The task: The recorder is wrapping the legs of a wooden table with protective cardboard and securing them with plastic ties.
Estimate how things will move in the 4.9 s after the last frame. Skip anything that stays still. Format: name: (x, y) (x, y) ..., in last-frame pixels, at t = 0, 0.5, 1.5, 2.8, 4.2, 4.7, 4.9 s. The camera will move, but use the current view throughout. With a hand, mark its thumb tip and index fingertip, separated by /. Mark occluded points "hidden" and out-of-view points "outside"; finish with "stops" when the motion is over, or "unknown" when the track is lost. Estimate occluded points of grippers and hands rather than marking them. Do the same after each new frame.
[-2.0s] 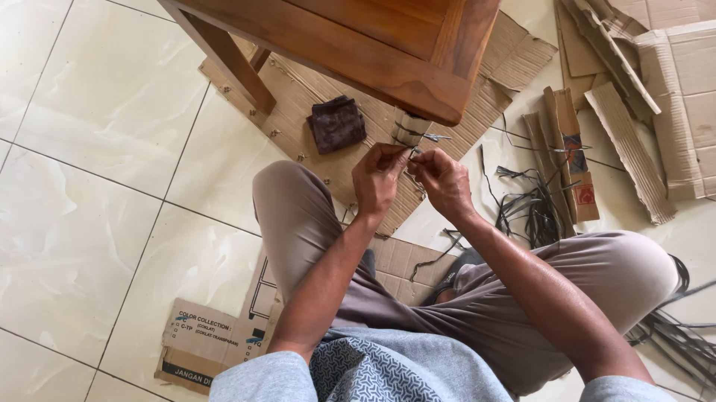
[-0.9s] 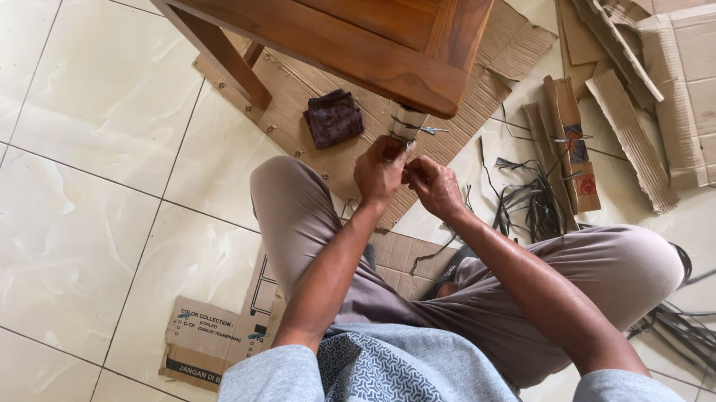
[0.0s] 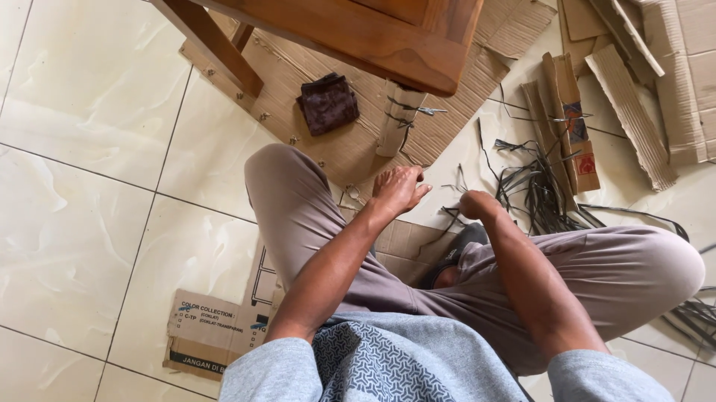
black plastic tie: (451, 211) (449, 212) (436, 175) (401, 115) (394, 164) (400, 156) (390, 141)
left hand: (425, 186)/(419, 183) (423, 187)/(418, 185) (426, 181)/(431, 160) (385, 112)/(395, 103) (408, 138)/(405, 142) (408, 146)/(406, 151) (405, 156)/(407, 151)
right hand: (460, 206)/(462, 205) (455, 208)/(456, 208) (440, 173)/(441, 173) (423, 102)/(422, 112) (408, 159)/(407, 156) (414, 144)/(415, 140) (407, 145)/(407, 139)

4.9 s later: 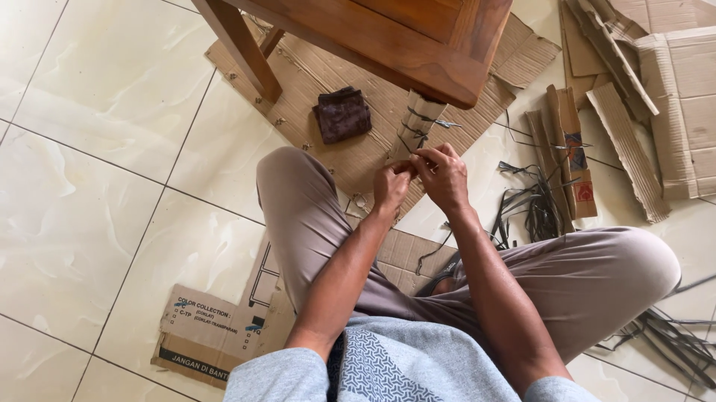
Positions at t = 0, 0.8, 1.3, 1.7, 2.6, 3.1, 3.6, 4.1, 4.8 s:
left hand: (414, 170)/(415, 166) (403, 160)/(401, 160) (396, 145)/(398, 149) (400, 148)/(401, 153) (402, 160)/(402, 161) (399, 165)/(394, 162) (398, 165)/(394, 166) (405, 174)/(405, 174) (405, 150)/(405, 157)
right hand: (417, 159)/(417, 153) (408, 162)/(408, 157) (407, 160)/(406, 157) (412, 154)/(411, 155) (410, 162)/(406, 157) (427, 146)/(432, 145) (433, 142)/(438, 142) (418, 154)/(417, 148) (411, 157)/(411, 152)

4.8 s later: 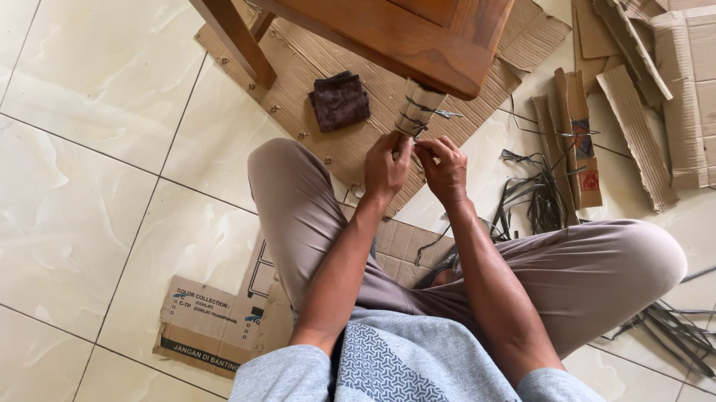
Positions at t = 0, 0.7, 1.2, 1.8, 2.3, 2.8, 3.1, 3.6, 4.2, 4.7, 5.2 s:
frayed black plastic tie: hidden hidden hidden hidden (462, 188) (462, 188) (462, 188) (460, 184) (451, 185) (441, 185) (426, 170)
left hand: (410, 140)/(410, 147) (416, 138)/(411, 138) (414, 140)/(411, 142) (415, 144)/(412, 143) (417, 136)/(411, 135) (419, 137)/(413, 135) (420, 136)/(417, 135) (429, 165)/(428, 170) (431, 186)/(430, 190) (432, 189)/(428, 192) (419, 163)/(423, 172)
right hand: (417, 147)/(416, 141) (423, 145)/(419, 143) (421, 146)/(421, 139) (416, 152)/(415, 143) (417, 150)/(419, 150) (412, 158)/(413, 158) (412, 163)/(412, 159) (455, 202)/(456, 198) (456, 201)/(462, 198) (440, 196)/(443, 196) (427, 176)/(428, 176)

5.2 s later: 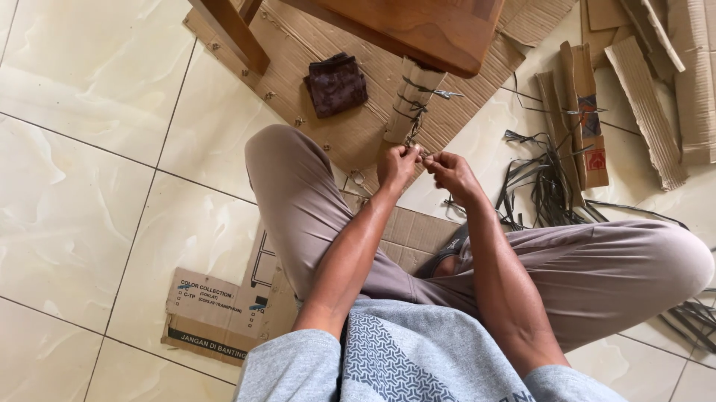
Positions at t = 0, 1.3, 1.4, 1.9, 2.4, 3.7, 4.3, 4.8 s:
frayed black plastic tie: (424, 155) (402, 103) (402, 106) (430, 119) (417, 127) (402, 128) stops
left hand: (417, 150)/(421, 158) (392, 107)/(392, 104) (388, 112)/(388, 110) (391, 128)/(390, 134) (398, 138)/(395, 140) (406, 149)/(410, 144) (407, 147)/(409, 144) (404, 144)/(401, 140)
right hand: (426, 162)/(427, 163) (427, 103)/(430, 105) (429, 114)/(429, 115) (433, 128)/(431, 136) (420, 139)/(417, 146) (406, 133)/(409, 130) stops

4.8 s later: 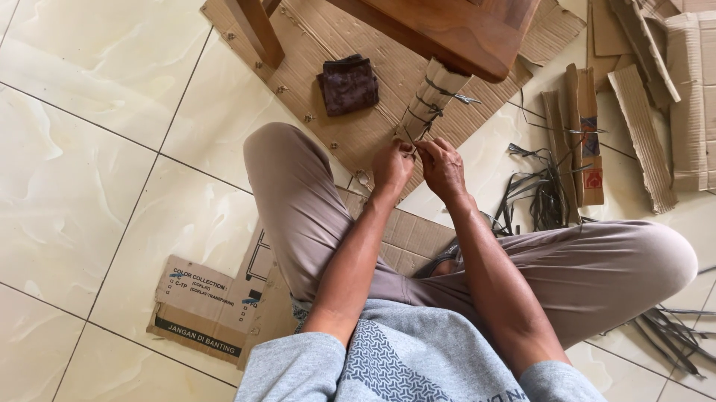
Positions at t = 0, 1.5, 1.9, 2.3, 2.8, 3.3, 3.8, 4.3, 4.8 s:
frayed black plastic tie: (412, 142) (417, 142) (417, 140) (416, 142) (419, 135) (428, 135) (424, 140) stops
left hand: (411, 155)/(408, 150) (412, 144)/(414, 145) (414, 152)/(414, 144) (414, 147)/(405, 146) (401, 141)/(401, 145) (421, 154)/(422, 144) (426, 151)/(427, 143) (421, 154)/(424, 147) (421, 153)/(420, 153)
right hand: (418, 148)/(416, 145) (420, 148)/(419, 147) (419, 149)/(419, 146) (429, 148)/(428, 142) (439, 135)/(442, 135) (437, 139)/(441, 140) (422, 148)/(422, 150) (426, 142)/(431, 140) (425, 141)/(430, 142)

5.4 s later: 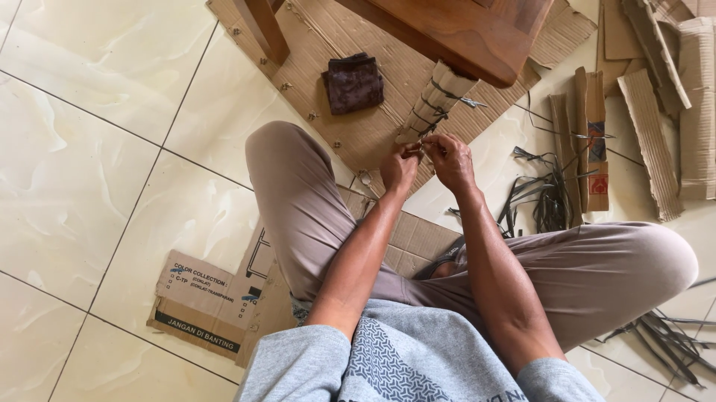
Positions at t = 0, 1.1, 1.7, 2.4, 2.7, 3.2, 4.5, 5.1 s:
left hand: (419, 156)/(414, 152) (425, 147)/(433, 143) (423, 148)/(425, 147) (417, 146)/(414, 151) (419, 144)/(414, 149) (416, 142)/(415, 142) stops

